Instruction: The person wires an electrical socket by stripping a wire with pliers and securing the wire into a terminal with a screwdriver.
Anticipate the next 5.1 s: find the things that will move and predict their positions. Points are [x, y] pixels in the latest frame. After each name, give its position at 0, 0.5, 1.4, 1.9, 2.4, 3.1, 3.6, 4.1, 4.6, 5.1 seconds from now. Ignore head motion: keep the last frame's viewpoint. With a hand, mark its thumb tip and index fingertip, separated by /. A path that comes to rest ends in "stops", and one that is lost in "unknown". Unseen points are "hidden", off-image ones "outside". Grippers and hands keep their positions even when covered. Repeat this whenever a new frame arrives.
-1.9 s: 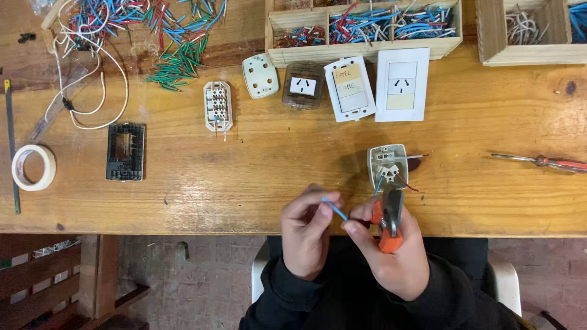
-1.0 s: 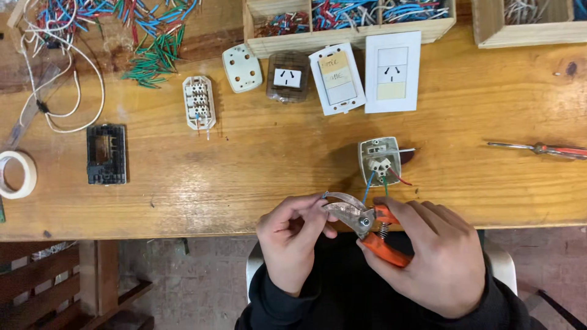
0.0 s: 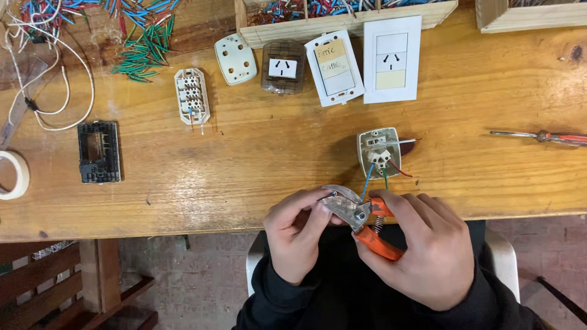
orange-handled cutting pliers: [367, 222] [363, 219] [363, 212] [361, 207] [364, 213] [410, 204] [444, 142] [444, 141] [451, 140] [451, 140]
short blue wire: [334, 194] hidden hidden hidden hidden [328, 182] [327, 191] [334, 192] [357, 204] [366, 206]
left hand: [328, 203]/[332, 194] [327, 202]/[329, 193] [328, 198]/[332, 189] [325, 192]/[327, 181] [329, 194]/[340, 188] [327, 189]/[331, 178] [334, 191]/[333, 184] [338, 193]/[336, 189] [351, 206]/[350, 202] [361, 211]/[361, 205]
right hand: [362, 229]/[376, 196] [360, 223]/[371, 191] [359, 219]/[370, 187] [363, 206]/[376, 180] [365, 215]/[373, 184] [389, 225]/[405, 197] [425, 153]/[466, 148] [422, 149]/[470, 139] [366, 209]/[361, 196] [373, 203]/[373, 203]

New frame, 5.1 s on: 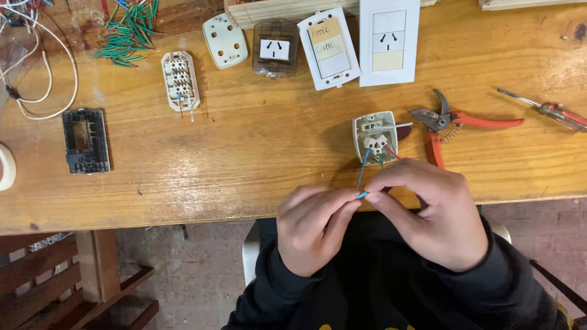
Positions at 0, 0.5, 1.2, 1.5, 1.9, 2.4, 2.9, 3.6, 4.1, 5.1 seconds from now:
short blue wire: [360, 195] [348, 197] [365, 203] [365, 200] [364, 204] [370, 204] [370, 206] [366, 207] [373, 212] [364, 205]
left hand: [356, 201]/[356, 194] [346, 200]/[350, 211] [366, 206]/[364, 206] [364, 205]/[371, 217] [360, 208]/[365, 210] [364, 205]/[368, 203] [363, 207]/[373, 223] [365, 212]/[369, 210] [369, 216]/[371, 212] [363, 213]/[367, 212]
right hand: [368, 193]/[368, 193] [367, 203]/[359, 189] [373, 197]/[372, 202] [373, 195]/[372, 200] [372, 204]/[369, 193] [378, 200]/[376, 203] [380, 200]/[375, 205] [374, 206]/[394, 165] [383, 218]/[400, 164] [371, 209]/[392, 180]

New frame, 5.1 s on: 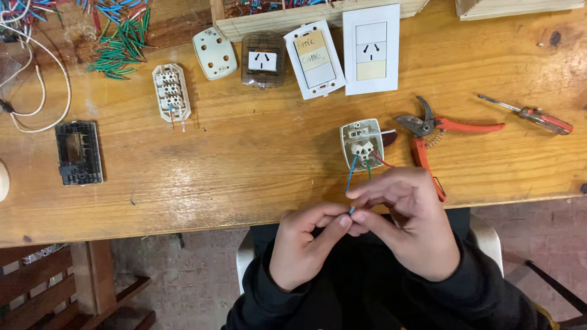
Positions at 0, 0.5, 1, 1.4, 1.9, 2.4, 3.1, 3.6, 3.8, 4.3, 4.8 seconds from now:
short blue wire: [351, 211] [352, 212] [349, 209] [338, 209] [371, 236] [375, 155] [366, 148] stops
left hand: [350, 219]/[355, 218] [350, 219]/[355, 217] [347, 216]/[351, 214] [334, 200]/[341, 202] [350, 199]/[355, 202] [351, 175]/[338, 112] [352, 163]/[352, 123] stops
right hand: [358, 215]/[378, 187] [357, 218]/[394, 195] [360, 215]/[394, 194] [361, 230]/[351, 219] [379, 252]/[369, 244] [375, 158]/[378, 153] [370, 152]/[369, 147] [367, 152]/[366, 148] [365, 151]/[366, 146] [365, 152]/[370, 147] [367, 152]/[372, 145]

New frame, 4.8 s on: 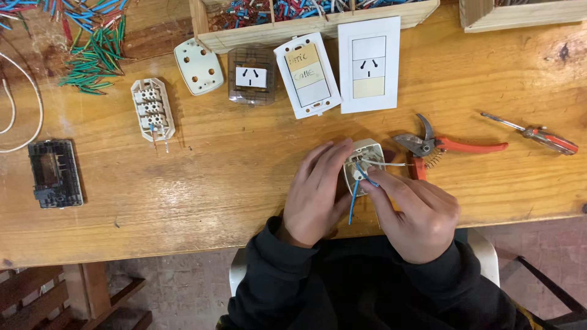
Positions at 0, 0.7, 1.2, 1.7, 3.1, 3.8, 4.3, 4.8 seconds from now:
short blue wire: [365, 176] [365, 176] [364, 173] [383, 182] [370, 234] [374, 238] [371, 236] [384, 243]
left hand: [351, 186]/[350, 147] [351, 187]/[350, 147] [350, 189]/[353, 146] [344, 195]/[336, 143] [354, 231]/[353, 231] [352, 230]/[353, 231] [350, 227]/[350, 228] [358, 231]/[358, 227]
right hand: [367, 178]/[373, 172] [368, 177]/[374, 174] [375, 180]/[370, 176] [382, 183]/[385, 180] [377, 232]/[393, 230] [380, 242]/[391, 233] [377, 246]/[380, 238] [374, 254]/[385, 242]

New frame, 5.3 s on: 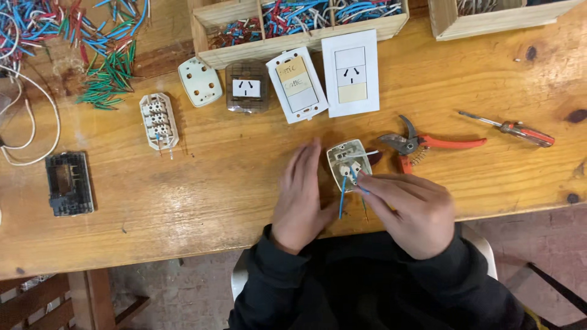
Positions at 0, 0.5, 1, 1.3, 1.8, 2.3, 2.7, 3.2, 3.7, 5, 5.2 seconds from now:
short blue wire: [359, 184] [353, 172] [349, 173] [350, 174] [352, 174] [348, 173] [350, 173] [348, 205] [344, 212] [350, 206] [351, 202]
left hand: [346, 197]/[318, 141] [350, 188]/[335, 144] [344, 189]/[335, 144] [346, 188]/[335, 144] [346, 185]/[335, 146] [348, 186]/[334, 146] [345, 188]/[332, 145] [327, 208]/[324, 187] [324, 206]/[325, 202] [332, 205]/[334, 209] [331, 205]/[333, 198]
right hand: [361, 188]/[359, 182] [361, 176]/[351, 175] [354, 175]/[343, 174] [356, 176]/[346, 173] [354, 173]/[351, 172] [351, 176]/[349, 180] [361, 176]/[358, 176] [357, 212]/[357, 201] [352, 219]/[351, 210] [358, 209]/[362, 206] [360, 207]/[363, 202]

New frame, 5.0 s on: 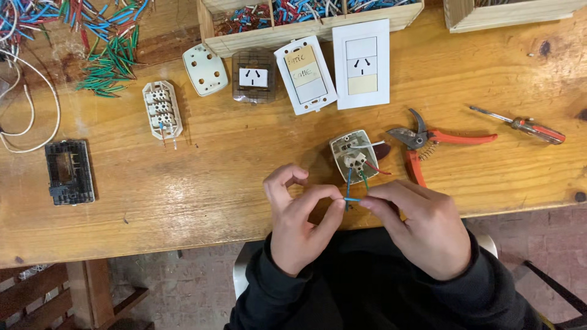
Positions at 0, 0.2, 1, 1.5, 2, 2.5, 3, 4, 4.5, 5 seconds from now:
short blue wire: [358, 200] [359, 197] [357, 206] [367, 212] [365, 210] [366, 212] [363, 206] [383, 170] [361, 170] [358, 169]
left hand: [340, 199]/[342, 203] [339, 198]/[341, 192] [343, 201]/[343, 200] [360, 227]/[355, 210] [358, 218]/[353, 211] [356, 217]/[350, 207] [350, 202]/[351, 203] [354, 188]/[327, 134] [352, 184]/[339, 139] [350, 183]/[339, 139]
right hand: [365, 204]/[369, 200] [367, 201]/[371, 196] [364, 207]/[361, 201] [373, 210]/[379, 209] [371, 210]/[378, 207] [372, 210]/[377, 207] [370, 207]/[370, 200] [374, 174]/[381, 163] [360, 170]/[362, 168] [357, 167]/[359, 167]

